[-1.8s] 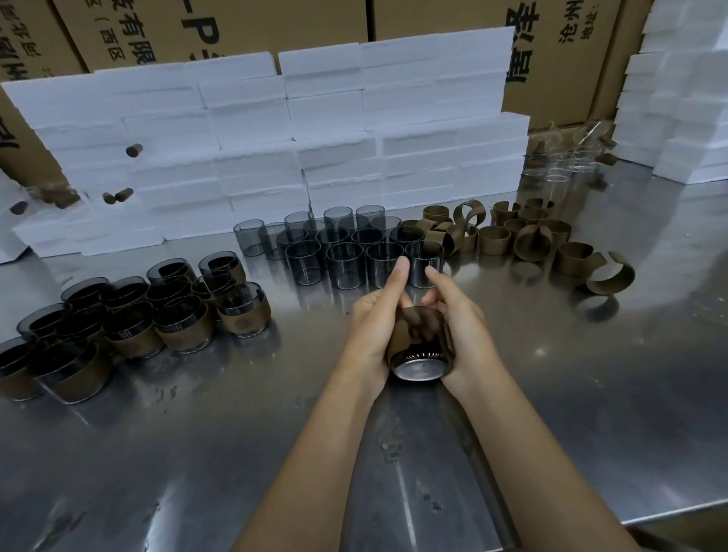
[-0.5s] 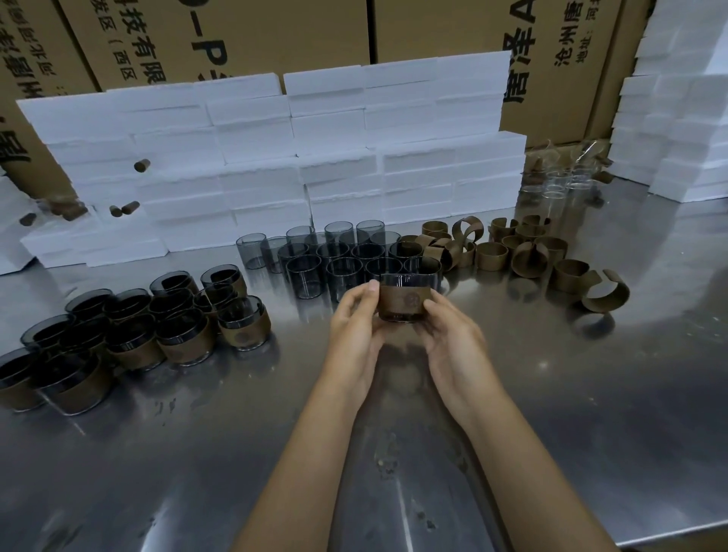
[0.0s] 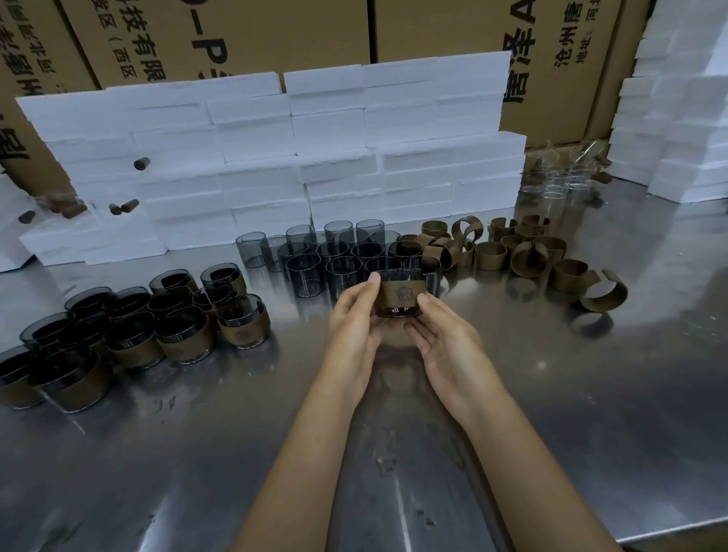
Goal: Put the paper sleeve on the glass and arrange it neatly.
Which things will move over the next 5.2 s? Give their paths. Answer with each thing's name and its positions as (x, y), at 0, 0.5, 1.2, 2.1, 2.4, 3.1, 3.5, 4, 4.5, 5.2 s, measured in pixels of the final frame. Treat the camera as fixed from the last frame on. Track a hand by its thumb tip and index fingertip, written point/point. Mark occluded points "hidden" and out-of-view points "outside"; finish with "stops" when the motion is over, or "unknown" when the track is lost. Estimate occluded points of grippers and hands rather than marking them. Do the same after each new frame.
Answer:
smoked glass with brown sleeve: (400, 294) (395, 300) (279, 317) (263, 316) stops
smoked ribbed glass: (306, 274) (306, 274) (306, 274) (311, 275) (318, 278) (416, 313) (401, 298) (412, 306) (412, 301) (413, 299)
smoked glass with brown sleeve: (242, 321) (242, 321) (230, 317) (215, 324) stops
left hand: (377, 279)/(386, 285) (406, 283)/(396, 290) (305, 305)/(254, 292) (314, 273)/(299, 276) (325, 249)/(322, 258) (395, 288)/(409, 297) (375, 281)/(389, 291) (399, 276)/(406, 289) (403, 265)/(436, 279) (387, 282)/(397, 282)
right hand: (418, 301)/(404, 290) (403, 307)/(409, 291) (387, 324)/(393, 306) (390, 319)/(392, 306) (401, 311)/(397, 305) (442, 285)/(404, 299) (419, 279)/(408, 288) (433, 283)/(400, 290) (398, 289)/(399, 282) (433, 292)/(429, 273)

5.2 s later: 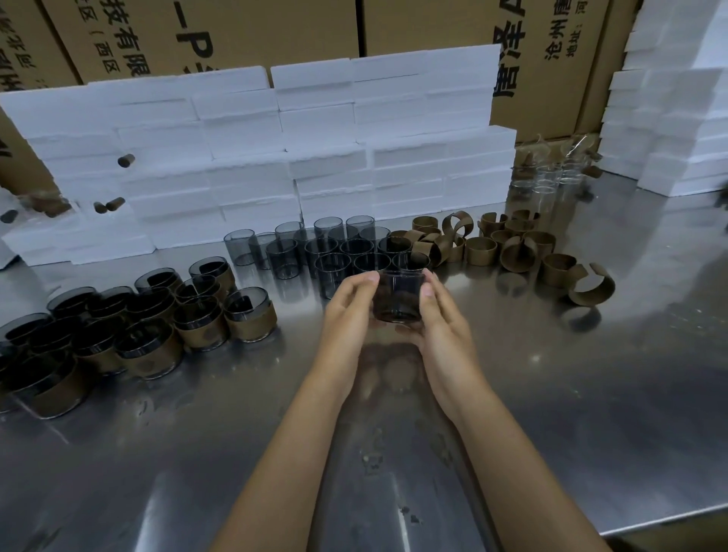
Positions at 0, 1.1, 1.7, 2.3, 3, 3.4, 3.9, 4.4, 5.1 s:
smoked ribbed glass: (399, 296) (393, 297) (400, 311) (389, 299) (390, 299) (389, 300) (390, 300) (392, 307) (399, 310)
brown paper sleeve: (481, 252) (481, 252) (481, 252) (476, 252) (449, 277) (417, 288) (404, 293) (395, 307) (402, 306)
left hand: (375, 278)/(385, 278) (363, 292)/(382, 299) (395, 278)/(408, 296) (381, 276)/(389, 284) (382, 278)/(391, 285) (382, 271)/(393, 281) (391, 278)/(387, 278) (407, 294)/(400, 282) (410, 305)/(406, 283)
right hand: (421, 288)/(417, 270) (397, 289)/(407, 276) (408, 291)/(415, 294) (476, 271)/(478, 252) (443, 294)/(435, 270) (430, 273)/(403, 269) (406, 285)/(386, 275) (416, 253)/(386, 284) (432, 257)/(403, 276)

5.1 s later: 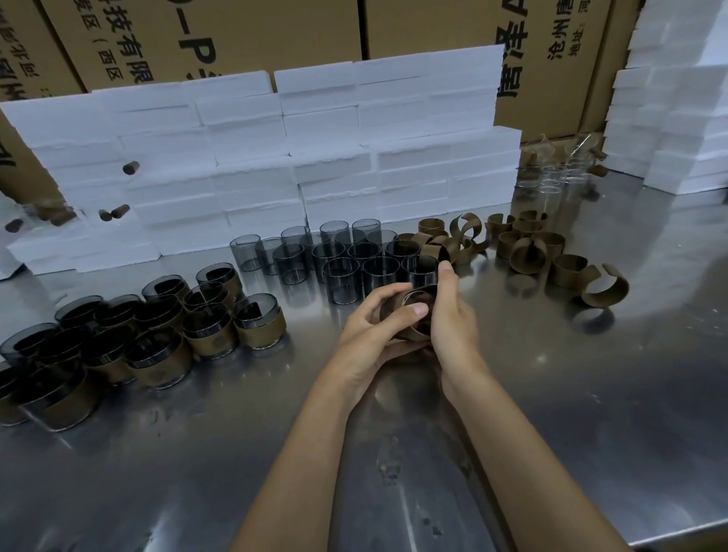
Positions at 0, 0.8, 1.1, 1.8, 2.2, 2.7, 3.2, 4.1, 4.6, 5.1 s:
smoked ribbed glass: (412, 315) (398, 343) (389, 345) (416, 344) (377, 285) (346, 301) (300, 316) (261, 321) stops
smoked ribbed glass: (342, 280) (342, 280) (342, 280) (342, 280) (342, 280) (342, 280) (342, 280) (342, 280) (353, 297) (402, 298)
brown paper sleeve: (416, 312) (398, 330) (389, 332) (422, 329) (377, 283) (347, 307) (305, 322) (263, 332) stops
left hand: (424, 310)/(418, 287) (389, 291)/(399, 305) (380, 296)/(387, 303) (433, 289)/(427, 313) (359, 268)/(403, 272) (377, 291)/(332, 285) (328, 307)/(277, 297) (354, 313)/(344, 267) (366, 292)/(334, 281) (382, 287)/(397, 293)
right hand: (444, 261)/(414, 280) (406, 285)/(404, 306) (382, 288)/(380, 307) (435, 269)/(426, 304) (452, 280)/(411, 283) (441, 292)/(411, 297) (431, 301)/(411, 302) (427, 307)/(407, 304) (420, 303)/(409, 300) (413, 274)/(370, 290)

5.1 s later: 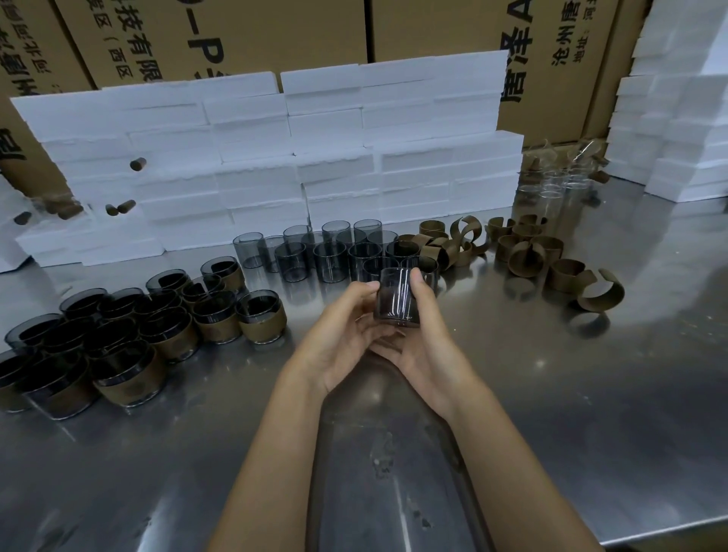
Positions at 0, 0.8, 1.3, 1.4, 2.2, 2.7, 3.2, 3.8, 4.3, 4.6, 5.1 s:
left hand: (380, 286)/(396, 292) (375, 285)/(385, 283) (388, 275)/(399, 284) (377, 276)/(377, 286) (386, 275)/(389, 290) (380, 272)/(396, 288) (376, 279)/(379, 290) (379, 294)/(380, 272) (407, 282)/(374, 287) (370, 278)/(369, 291) (371, 305)/(376, 290)
right hand: (411, 274)/(369, 289) (419, 279)/(399, 283) (401, 273)/(388, 274) (419, 278)/(396, 278) (408, 274)/(390, 283) (398, 277)/(385, 284) (415, 277)/(386, 291) (424, 286)/(396, 291) (408, 292)/(387, 289) (408, 286)/(387, 285) (409, 281)/(413, 280)

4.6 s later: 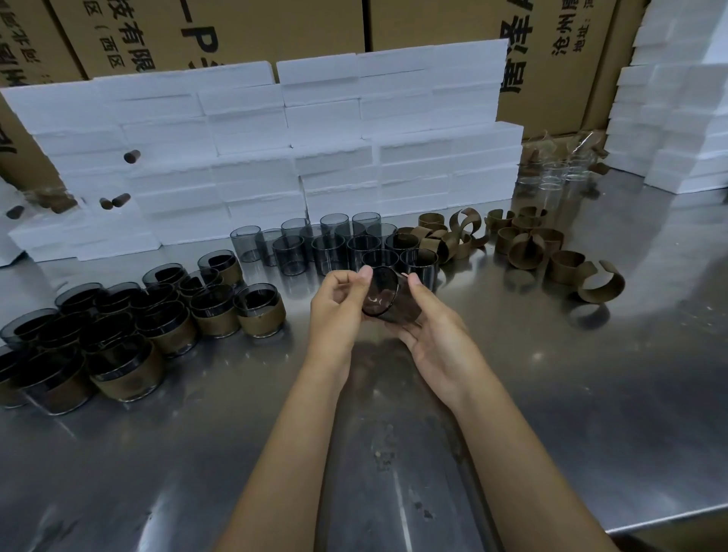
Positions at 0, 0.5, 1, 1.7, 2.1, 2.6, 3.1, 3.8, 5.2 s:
smoked ribbed glass: (390, 295) (395, 292) (395, 297) (379, 281) (380, 282) (395, 297) (384, 291) (384, 299) (396, 329)
brown paper sleeve: (465, 221) (465, 221) (465, 221) (460, 233) (455, 204) (402, 279) (387, 291) (384, 296) (396, 315)
left hand: (369, 270)/(369, 284) (371, 298)/(376, 283) (398, 285)/(396, 282) (377, 272)/(375, 274) (377, 271)/(378, 274) (395, 271)/(393, 275) (385, 270)/(387, 275) (396, 279)/(395, 280) (374, 275)/(394, 299)
right hand: (409, 278)/(387, 278) (409, 273)/(413, 273) (438, 278)/(432, 286) (447, 253)/(447, 243) (468, 202)/(465, 204) (406, 270)/(386, 251) (382, 251)/(368, 274) (404, 258)/(375, 287) (404, 264)/(404, 300)

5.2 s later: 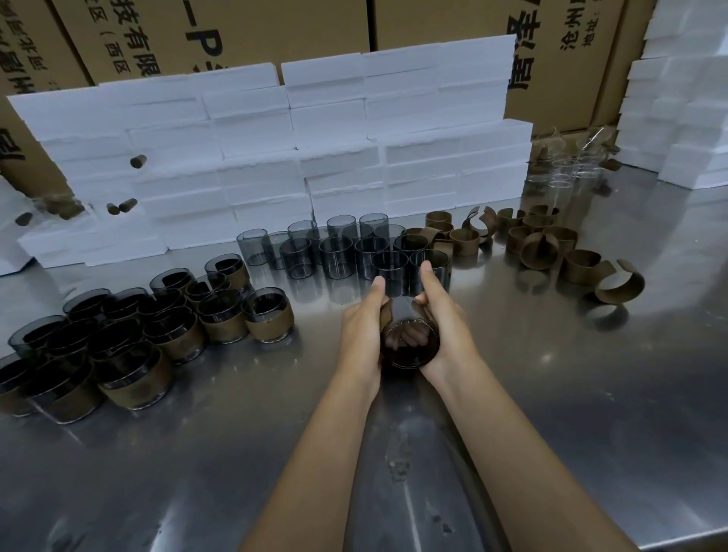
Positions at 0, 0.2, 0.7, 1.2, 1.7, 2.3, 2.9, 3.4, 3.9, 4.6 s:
smoked ribbed glass: (408, 333) (410, 335) (422, 314) (375, 281) (372, 311) (310, 300) (282, 309) stops
smoked ribbed glass: (436, 270) (436, 270) (436, 270) (436, 270) (436, 270) (436, 270) (429, 272) (423, 276) (405, 294) (415, 293)
brown paper sleeve: (408, 319) (410, 319) (427, 303) (375, 283) (379, 321) (315, 308) (284, 319) stops
left hand: (384, 278)/(405, 303) (386, 277)/(413, 302) (422, 291)/(414, 297) (355, 276)/(388, 277) (394, 293)/(364, 277) (325, 291)/(320, 277) (355, 296)/(362, 278) (386, 286)/(390, 284) (390, 269)/(411, 282) (402, 273)/(404, 280)
right hand: (415, 266)/(415, 303) (415, 267)/(418, 303) (456, 262)/(428, 275) (357, 309)/(375, 274) (374, 339)/(381, 305) (425, 310)/(435, 281) (419, 283)/(448, 269) (411, 274)/(434, 277) (386, 295)/(408, 277) (441, 271)/(404, 278)

